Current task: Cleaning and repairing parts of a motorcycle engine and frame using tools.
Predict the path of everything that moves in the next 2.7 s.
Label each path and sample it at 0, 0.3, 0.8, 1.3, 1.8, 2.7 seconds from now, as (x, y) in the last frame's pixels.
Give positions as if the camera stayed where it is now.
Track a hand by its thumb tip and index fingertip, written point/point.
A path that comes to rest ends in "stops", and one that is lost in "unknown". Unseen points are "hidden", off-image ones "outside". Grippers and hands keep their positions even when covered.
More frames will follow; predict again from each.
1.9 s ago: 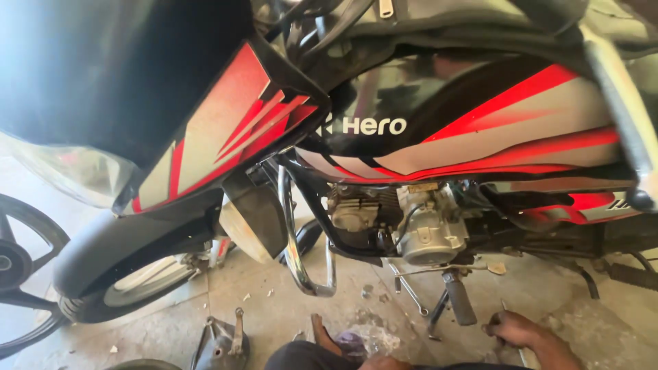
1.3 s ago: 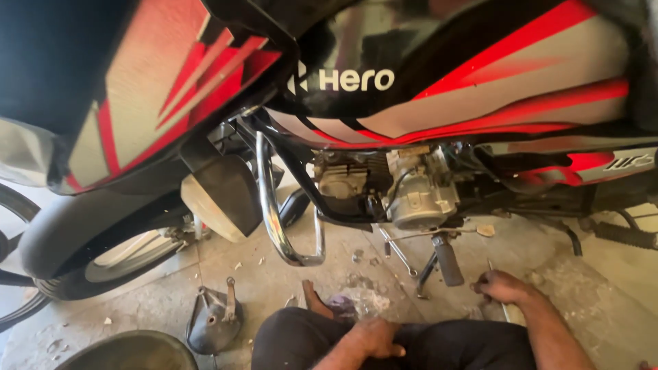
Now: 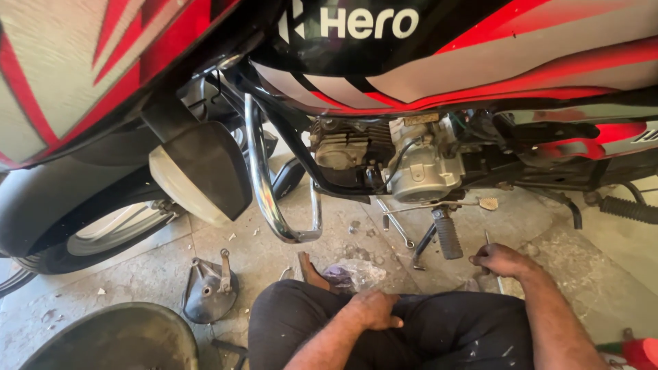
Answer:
right hand: (470, 260)/(478, 263) (469, 258)/(478, 263) (472, 252)/(488, 259) (464, 246)/(477, 252) (465, 237)/(474, 244) (469, 234)/(479, 239)

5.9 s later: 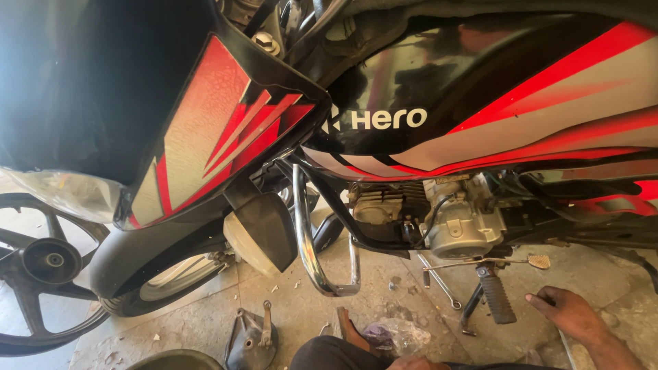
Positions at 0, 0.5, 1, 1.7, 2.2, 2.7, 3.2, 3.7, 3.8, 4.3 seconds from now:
right hand: (528, 298)/(540, 307) (527, 297)/(539, 304) (522, 294)/(533, 299) (526, 289)/(535, 293) (527, 289)/(538, 296) (526, 286)/(537, 292) stops

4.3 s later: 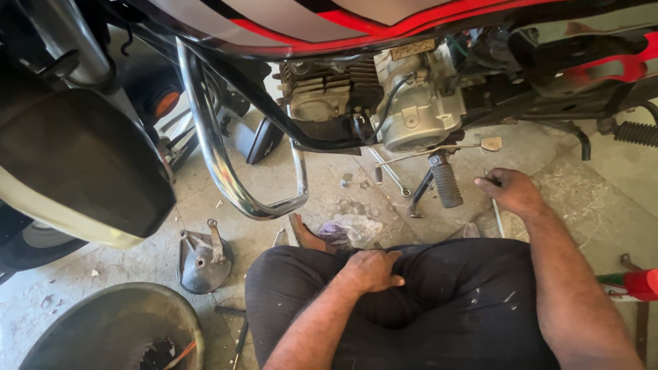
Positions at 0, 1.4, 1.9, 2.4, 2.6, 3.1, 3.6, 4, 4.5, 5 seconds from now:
long screwdriver with dark and pink handle: (499, 219) (499, 219) (499, 219) (499, 219) (499, 219) (499, 219) (530, 246) outside outside outside
left hand: (402, 284)/(396, 252) (392, 279)/(389, 257) (396, 294)/(390, 268) (395, 286)/(391, 256) (393, 283)/(390, 253) (392, 278)/(388, 247) (369, 236)/(361, 217) (271, 149)/(257, 139) (283, 161)/(271, 151) (493, 131)/(486, 111)
right hand: (476, 183)/(487, 184) (475, 192)/(483, 192) (468, 191)/(477, 190) (471, 184)/(482, 184) (469, 184)/(480, 186) (517, 195)/(519, 198) (519, 248)/(524, 238) (620, 271)/(619, 241) (619, 237)/(625, 207) (570, 238)/(561, 215)

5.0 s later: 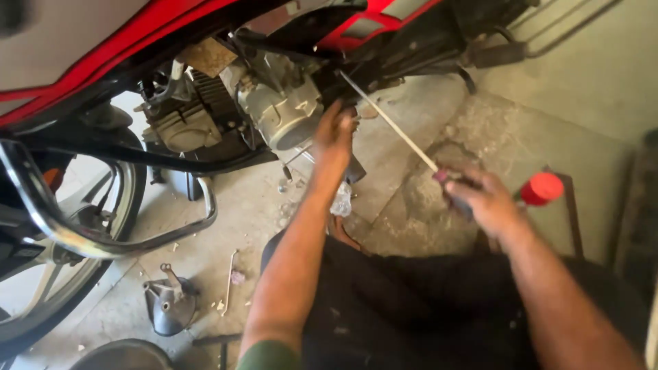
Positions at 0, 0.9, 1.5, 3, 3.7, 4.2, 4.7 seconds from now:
long screwdriver with dark and pink handle: (422, 155) (411, 143) (407, 139) (412, 134) (377, 140) (378, 140) (396, 147)
left hand: (347, 120)/(340, 104) (367, 80)/(369, 70) (376, 87)/(382, 76) (385, 77)/(343, 62) (392, 104)/(390, 107) (392, 105)/(392, 105) (386, 107)/(387, 107)
right hand: (448, 185)/(441, 167) (443, 194)/(439, 175) (456, 188)/(440, 189) (439, 197)/(449, 166) (452, 179)/(444, 166) (446, 180)/(441, 167) (432, 185)/(434, 171)

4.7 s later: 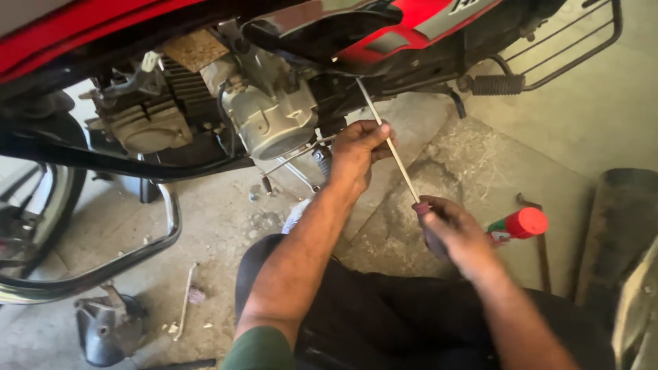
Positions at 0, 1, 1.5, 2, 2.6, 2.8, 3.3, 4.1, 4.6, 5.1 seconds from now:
long screwdriver with dark and pink handle: (408, 182) (419, 199) (430, 194) (450, 182) (453, 197) (458, 196) (424, 222) (427, 243) (423, 235) (423, 235)
red and black HF Deluxe side panel: (401, 28) (401, 28) (401, 28) (401, 28) (401, 28) (401, 28) (401, 28) (434, 22) (416, 13) (426, 11)
left hand: (387, 128)/(386, 127) (384, 143)/(382, 143) (383, 140)/(381, 135) (341, 87)/(350, 78) (347, 99)/(346, 92) (394, 171)/(391, 168) (396, 179)/(396, 164) (278, 4)/(237, 15) (271, 12)/(241, 12) (277, 29)/(275, 31)
right hand: (428, 218)/(429, 201) (405, 234)/(412, 220) (417, 228)/(410, 210) (432, 192)/(427, 199) (452, 209)/(446, 214) (447, 204)/(444, 210) (423, 221)/(424, 214) (408, 220)/(413, 201) (417, 181)/(419, 170) (329, 95)/(350, 7)

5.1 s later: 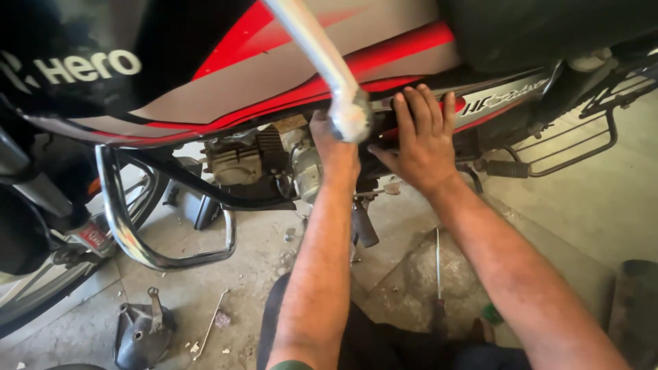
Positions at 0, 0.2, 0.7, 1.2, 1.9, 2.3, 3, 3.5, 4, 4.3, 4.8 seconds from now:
long screwdriver with dark and pink handle: (439, 286) (439, 286) (439, 286) (439, 286) (439, 286) (439, 286) (439, 286) (439, 286) (437, 266) (460, 251) (481, 238)
red and black HF Deluxe side panel: (452, 107) (445, 105) (437, 112) (443, 124) (462, 210) (608, 234) (618, 301) (604, 292) stops
left hand: (344, 102)/(340, 103) (347, 102)/(344, 104) (355, 104)/(343, 97) (356, 131)/(345, 135) (338, 216)/(330, 211) (370, 250)/(354, 208) (385, 266)/(377, 237) (379, 252)/(377, 241) (385, 253)/(383, 243) (402, 182)/(403, 172) (398, 156)/(398, 141)
right hand: (373, 152)/(400, 98) (361, 134)/(387, 93) (368, 125)/(385, 101) (378, 163)/(403, 131) (557, 191)/(534, 167) outside outside (478, 286)/(481, 281) (426, 269)/(426, 277) (449, 286)/(445, 267) (441, 285)/(444, 254)

